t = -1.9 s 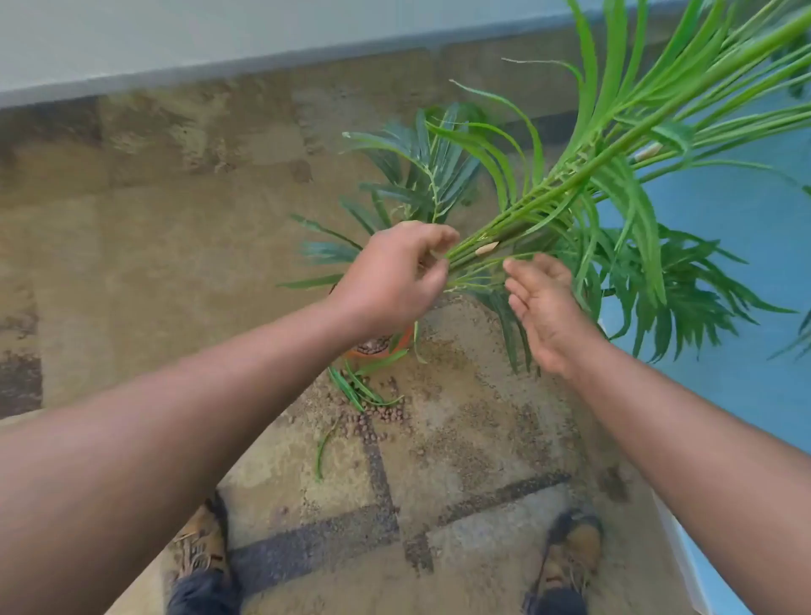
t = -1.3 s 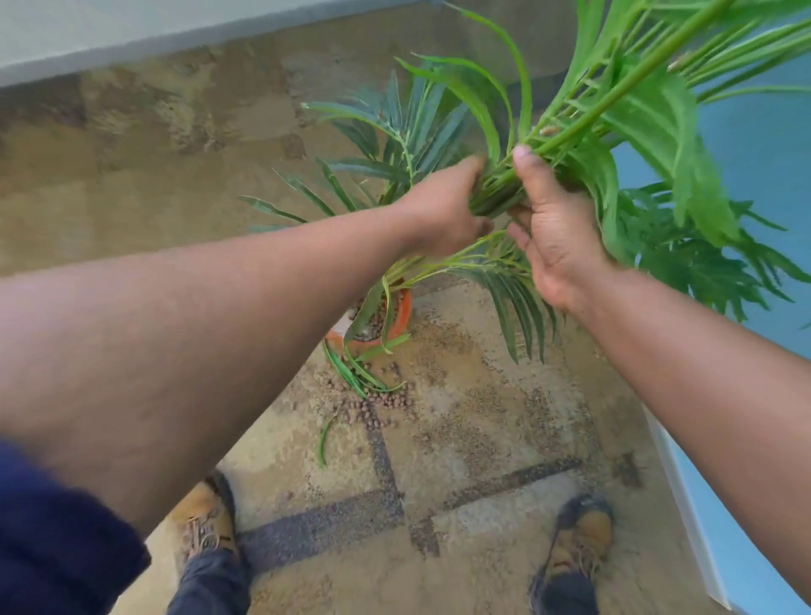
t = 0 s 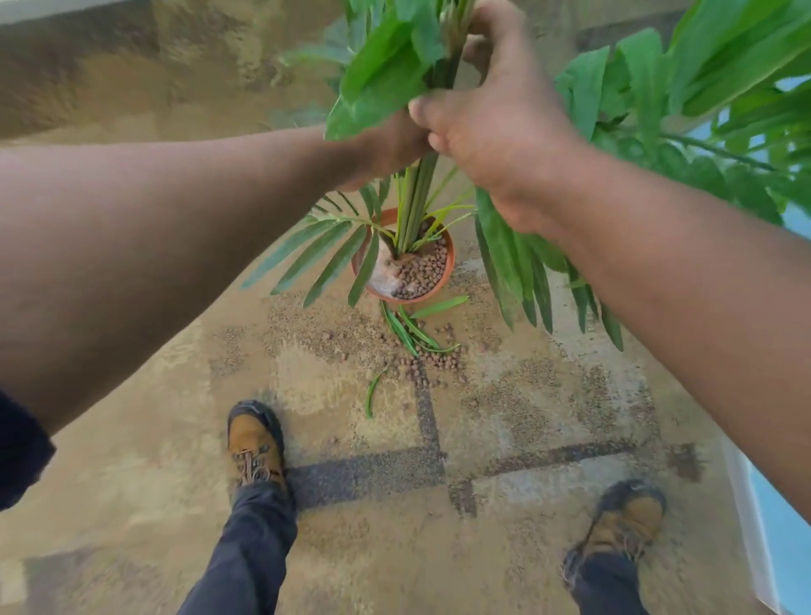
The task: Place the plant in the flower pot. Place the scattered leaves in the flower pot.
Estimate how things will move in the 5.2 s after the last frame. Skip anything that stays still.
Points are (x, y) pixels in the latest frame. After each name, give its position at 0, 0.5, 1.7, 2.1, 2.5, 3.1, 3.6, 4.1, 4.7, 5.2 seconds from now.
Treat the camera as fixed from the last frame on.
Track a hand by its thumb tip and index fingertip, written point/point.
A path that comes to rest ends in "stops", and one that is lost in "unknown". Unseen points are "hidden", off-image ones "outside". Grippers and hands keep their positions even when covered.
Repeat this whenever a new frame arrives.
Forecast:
loose green leaf: (438, 307) (438, 307) (438, 307) (438, 307) (438, 307) (438, 307) (438, 307) (426, 310) (429, 286) (423, 250)
loose green leaf: (400, 331) (400, 331) (400, 331) (400, 331) (400, 331) (400, 331) (400, 331) (395, 324) (388, 304) (408, 256)

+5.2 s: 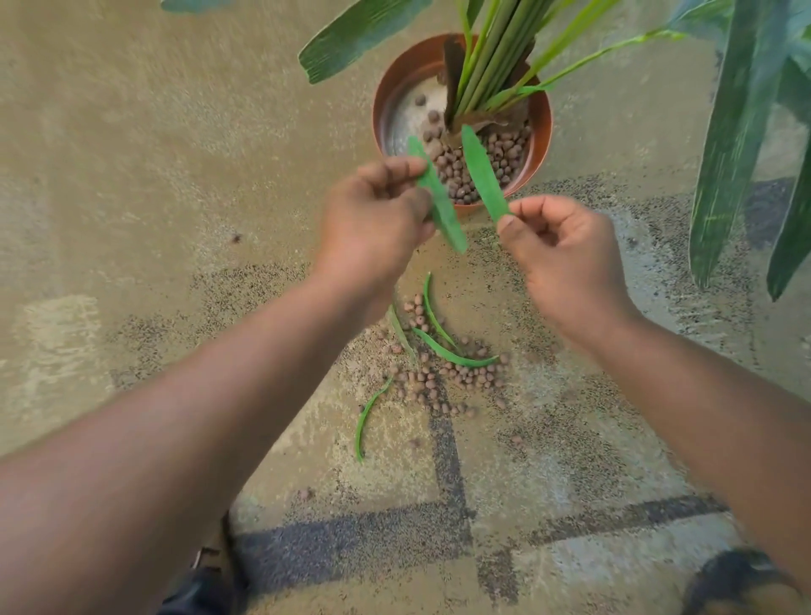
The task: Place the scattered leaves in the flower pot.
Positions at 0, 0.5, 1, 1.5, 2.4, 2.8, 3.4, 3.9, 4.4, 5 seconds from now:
loose green leaf: (483, 174) (448, 148) (446, 144) (446, 144) (446, 144) (446, 144) (446, 144) hidden hidden hidden
loose green leaf: (438, 197) (442, 174) stops
thin dull green leaf: (402, 332) (402, 332) (402, 332) (387, 311) (440, 242) (478, 193) (426, 201) (439, 181) (451, 161) (451, 161)
curved green leaf: (454, 355) (454, 355) (454, 355) (441, 344) (464, 279) (494, 147) (462, 166) (448, 148) (455, 150) (455, 150)
left hand: (425, 195)/(429, 167) (408, 196)/(406, 166) (392, 337)/(392, 306) (401, 337)/(401, 322) (412, 315)/(409, 293) (413, 150)/(434, 144) (426, 200)/(419, 142) (416, 150)/(384, 111) (422, 217)/(416, 177) (437, 207)/(456, 165)
right hand: (501, 217)/(495, 211) (491, 179)/(478, 141) (495, 327)/(492, 292) (453, 360)/(438, 325) (470, 304)/(474, 287) (521, 183)/(507, 178) (510, 188)/(485, 190) (515, 165)/(479, 142) (462, 220)/(488, 242) (521, 257)/(516, 240)

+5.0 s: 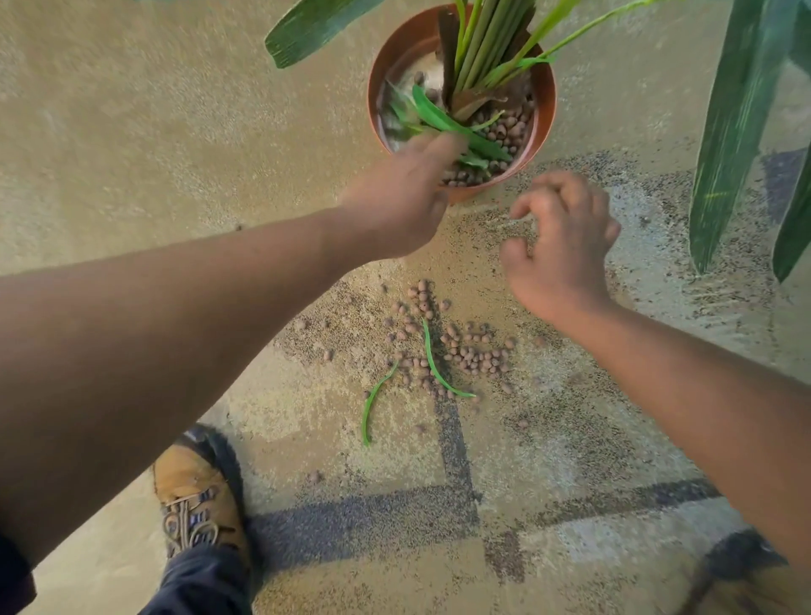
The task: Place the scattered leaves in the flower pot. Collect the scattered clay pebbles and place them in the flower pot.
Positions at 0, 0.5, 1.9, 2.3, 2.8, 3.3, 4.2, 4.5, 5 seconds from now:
narrow green leaf: (436, 370) (436, 370) (450, 313) (449, 133) (450, 156) stops
slender green leaf: (370, 402) (370, 402) (416, 372) (429, 130) (431, 154) hidden hidden hidden hidden
small handful of clay pebbles: hidden hidden hidden hidden hidden hidden (324, 345) (316, 335) (325, 324)
small handful of clay pebbles: hidden hidden hidden hidden hidden hidden (543, 340) (552, 317) (546, 322)
left hand: (436, 190)/(455, 145) (403, 329)/(410, 288) (405, 366)/(408, 365) (455, 175)/(460, 170) (405, 238)/(406, 174) (328, 357)/(301, 309) (319, 358)/(327, 352) (318, 349)/(327, 339) (334, 329)/(341, 333)
right hand: (524, 240)/(519, 223) (561, 312)/(564, 282) (447, 355)/(457, 365) (469, 154)/(465, 148) (518, 228)/(511, 199) (570, 327)/(583, 282) (532, 347)/(535, 346) (546, 328)/(549, 315) (541, 329)/(541, 327)

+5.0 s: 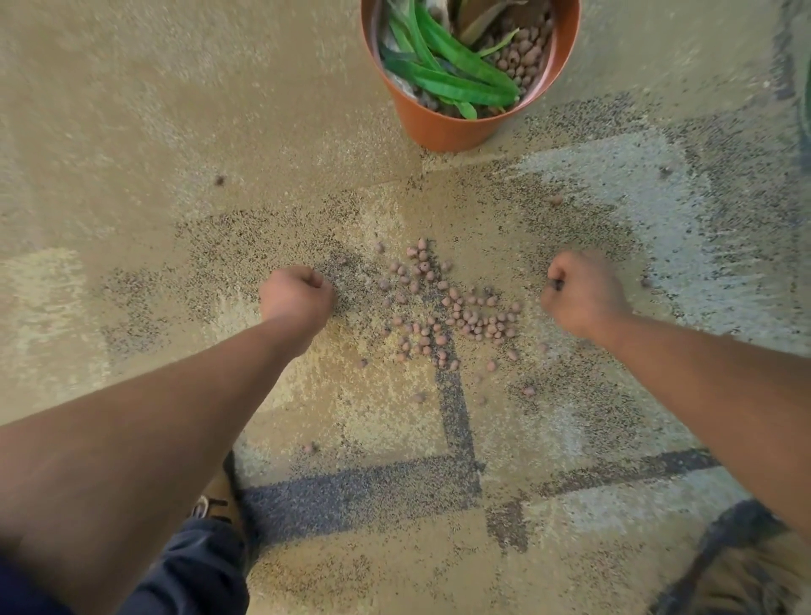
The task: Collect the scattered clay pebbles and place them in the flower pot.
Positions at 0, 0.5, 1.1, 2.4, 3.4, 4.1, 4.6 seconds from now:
small handful of clay pebbles: (317, 284) (451, 81) hidden hidden hidden hidden hidden
small handful of clay pebbles: (556, 281) (493, 88) hidden hidden hidden hidden hidden
small handful of clay pebbles: hidden hidden (379, 309) (319, 440) (418, 396) (434, 93) hidden
small handful of clay pebbles: hidden hidden (523, 312) (480, 393) (500, 365) (516, 105) hidden
left hand: (327, 290)/(335, 294) (457, 78)/(456, 58) (370, 327)/(384, 311) (321, 446)/(338, 440) (418, 391)/(434, 390) (440, 95)/(453, 68) (478, 310)/(490, 270)
right hand: (551, 290)/(551, 287) (493, 91)/(499, 78) (520, 322)/(517, 313) (484, 409)/(477, 409) (495, 371)/(494, 374) (518, 114)/(513, 74) (635, 269)/(625, 251)

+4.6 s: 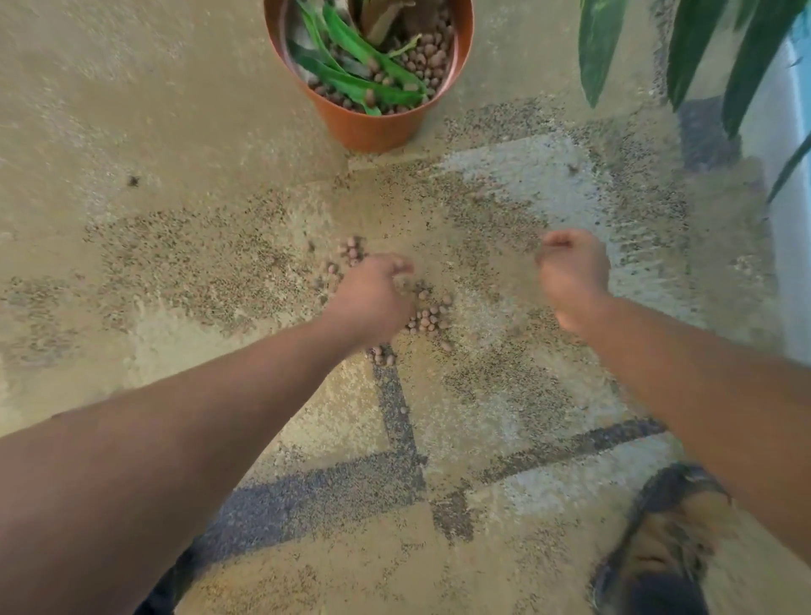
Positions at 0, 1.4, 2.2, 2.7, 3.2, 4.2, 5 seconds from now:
small handful of clay pebbles: hidden (478, 209) (466, 232) (446, 88) hidden hidden hidden
small handful of clay pebbles: hidden hidden hidden hidden hidden (473, 337) (447, 347)
small handful of clay pebbles: hidden hidden hidden hidden hidden (316, 329) (331, 352)
left hand: (404, 302)/(416, 264) (401, 318)/(416, 268) (400, 318)/(416, 269) (399, 302)/(415, 268) (335, 292)/(340, 244) (320, 323)/(319, 332) (333, 365)/(337, 360)
right hand: (548, 258)/(539, 242) (474, 213)/(473, 214) (455, 246)/(465, 242) (432, 94)/(441, 79) (560, 290)/(572, 256) (468, 341)/(465, 338) (445, 355)/(441, 356)

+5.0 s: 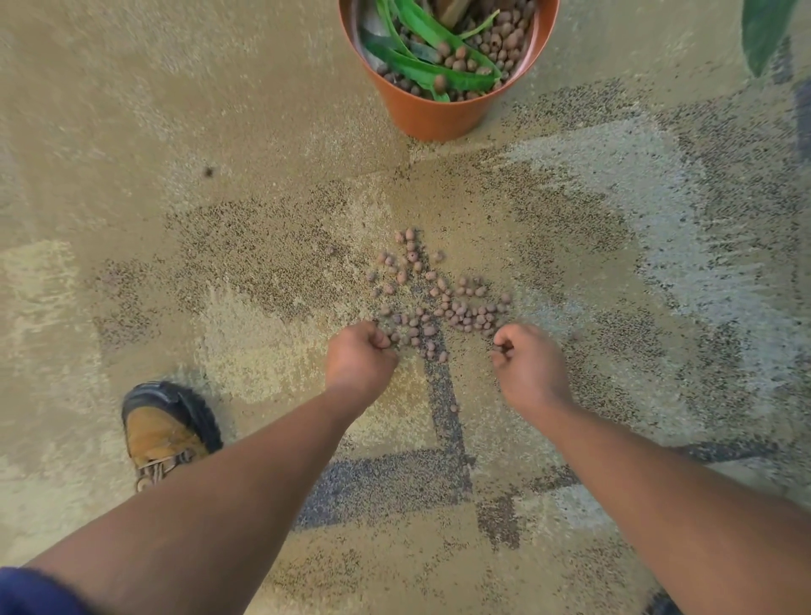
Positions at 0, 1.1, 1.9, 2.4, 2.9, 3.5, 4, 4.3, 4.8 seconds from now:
small handful of clay pebbles: (503, 347) (461, 90) hidden hidden hidden hidden hidden hidden hidden
small handful of clay pebbles: (384, 345) (306, 186) (213, 185) (351, 113) hidden hidden hidden hidden hidden
small handful of clay pebbles: hidden hidden hidden hidden hidden (392, 294) (385, 292) (377, 281) (398, 142)
small handful of clay pebbles: hidden hidden hidden hidden (498, 312) (495, 312) (495, 310) (500, 304) (499, 174)
left hand: (385, 358)/(390, 353) (310, 185)/(317, 165) (212, 198)/(225, 194) (373, 104)/(377, 101) (388, 251)/(392, 230) (380, 306)/(395, 281) (379, 306)/(390, 293) (374, 292)/(385, 281) (425, 143)/(423, 123)
right hand: (500, 355)/(496, 356) (461, 101)/(456, 70) (447, 103)/(437, 103) (454, 109)/(438, 93) (511, 304)/(504, 279) (491, 319)/(488, 315) (488, 316)/(484, 315) (481, 310)/(484, 304) (482, 162)/(489, 153)

